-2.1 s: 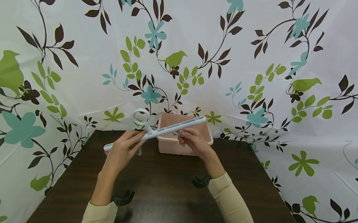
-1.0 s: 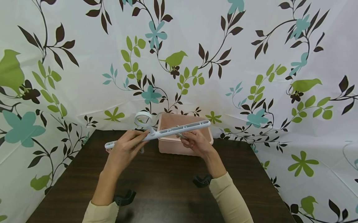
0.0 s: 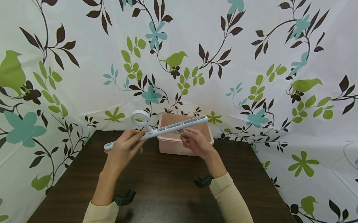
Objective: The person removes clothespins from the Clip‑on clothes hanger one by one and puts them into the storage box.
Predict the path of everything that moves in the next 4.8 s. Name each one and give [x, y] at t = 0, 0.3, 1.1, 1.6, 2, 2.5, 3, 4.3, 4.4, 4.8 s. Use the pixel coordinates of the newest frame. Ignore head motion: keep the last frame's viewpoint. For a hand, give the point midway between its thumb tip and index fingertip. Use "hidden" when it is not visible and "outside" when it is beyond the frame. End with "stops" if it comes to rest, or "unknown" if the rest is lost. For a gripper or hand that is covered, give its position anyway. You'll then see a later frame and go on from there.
light blue clip-on clothes hanger: [152, 134] [151, 133] [151, 133] [151, 133] [151, 133] [151, 134] [151, 134] [154, 138] [155, 138] [161, 140]
left hand: [142, 138] [144, 137] [142, 137] [142, 138] [142, 138] [144, 137] [143, 138] [144, 141] [145, 142] [152, 143]
right hand: [180, 134] [180, 133] [182, 127] [186, 126] [187, 127] [189, 127] [188, 127] [201, 120] [201, 121] [198, 130]

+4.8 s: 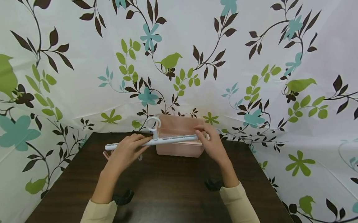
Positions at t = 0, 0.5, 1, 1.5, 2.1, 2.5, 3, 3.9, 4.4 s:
light blue clip-on clothes hanger: [156, 142] [166, 144] [177, 147] [183, 147] [194, 142] [195, 142] [195, 142] [192, 142] [191, 144]
pink clothespin: [107, 155] [116, 152] [127, 150] [135, 142] [146, 132] [146, 130] [144, 128] [143, 127] [141, 127]
orange clothespin: hidden hidden hidden [151, 157] [161, 142] [161, 142] [161, 140] [158, 139] [155, 141]
pale grey clothespin: [140, 157] [148, 157] [159, 157] [165, 155] [175, 147] [176, 147] [176, 147] [172, 146] [170, 147]
left hand: [147, 145] [156, 147] [167, 148] [164, 141] [150, 127] [149, 134] [151, 128] [149, 127] [146, 128]
right hand: [193, 131] [185, 145] [189, 152] [194, 153] [205, 149] [207, 149] [207, 151] [205, 152] [203, 154]

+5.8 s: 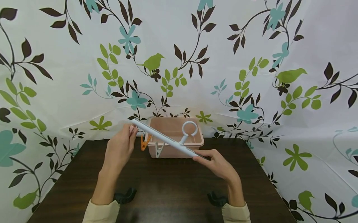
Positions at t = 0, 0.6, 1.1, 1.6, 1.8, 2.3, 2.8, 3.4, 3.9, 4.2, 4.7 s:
light blue clip-on clothes hanger: [180, 147] [182, 147] [183, 148] [191, 142] [192, 141] [194, 140] [194, 141] [194, 142] [195, 141] [195, 140] [195, 138]
pink clothespin: [132, 129] [135, 130] [136, 131] [140, 130] [143, 130] [157, 126] hidden hidden hidden hidden hidden
orange clothespin: [145, 144] [147, 144] [150, 147] [158, 137] [161, 136] [163, 135] [163, 135] [163, 135] [164, 135] [164, 133] [164, 131]
pale grey clothespin: [159, 150] [161, 151] [164, 155] [172, 145] [174, 144] [176, 143] [176, 143] [176, 144] [177, 144] [176, 142] [176, 139]
left hand: [131, 133] [133, 131] [135, 131] [139, 129] [143, 130] [157, 130] [164, 127] [163, 128] [162, 127] [162, 125] [158, 122]
right hand: [192, 156] [194, 157] [195, 159] [201, 153] [203, 153] [205, 152] stops

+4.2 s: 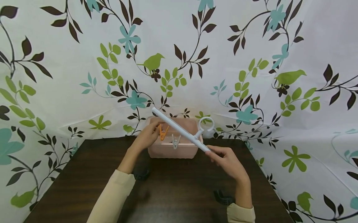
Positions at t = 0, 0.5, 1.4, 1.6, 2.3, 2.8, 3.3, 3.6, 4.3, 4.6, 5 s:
orange clothespin: [163, 133] [163, 130] [160, 132] [159, 132] [158, 132] [156, 130] [155, 131] [157, 130] stops
left hand: [162, 125] [158, 122] [160, 131] [162, 131] [162, 131] [161, 132] [160, 134] stops
right hand: [205, 152] [204, 151] [202, 152] [202, 152] [202, 153] [201, 154] [201, 154] [201, 154] [200, 155] [200, 155] [200, 158]

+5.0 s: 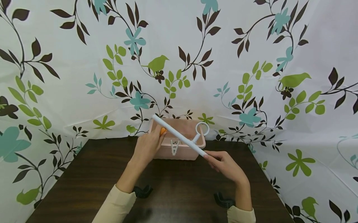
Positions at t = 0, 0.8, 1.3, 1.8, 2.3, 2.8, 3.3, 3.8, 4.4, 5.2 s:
orange clothespin: [163, 131] [160, 128] [166, 128] [170, 130] [170, 129] [168, 129] hidden hidden hidden hidden
pale grey clothespin: [175, 147] [178, 142] [178, 142] [178, 143] [178, 143] [177, 143] [177, 143] [177, 142] stops
left hand: [161, 134] [162, 128] [166, 129] [169, 131] [167, 130] [165, 129] [164, 130] [165, 128] [170, 136] [179, 142]
right hand: [203, 159] [206, 154] stops

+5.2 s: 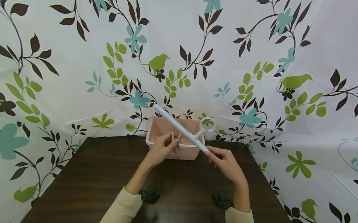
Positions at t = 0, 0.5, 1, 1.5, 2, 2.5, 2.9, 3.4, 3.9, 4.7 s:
pale grey clothespin: [176, 139] [175, 139] [174, 138] [172, 137] [173, 136] [173, 136] [171, 134] [172, 130] [173, 130] hidden
left hand: [179, 142] [178, 141] [175, 142] [173, 142] [172, 141] [170, 140] [167, 137] [167, 135] [173, 128] [172, 130]

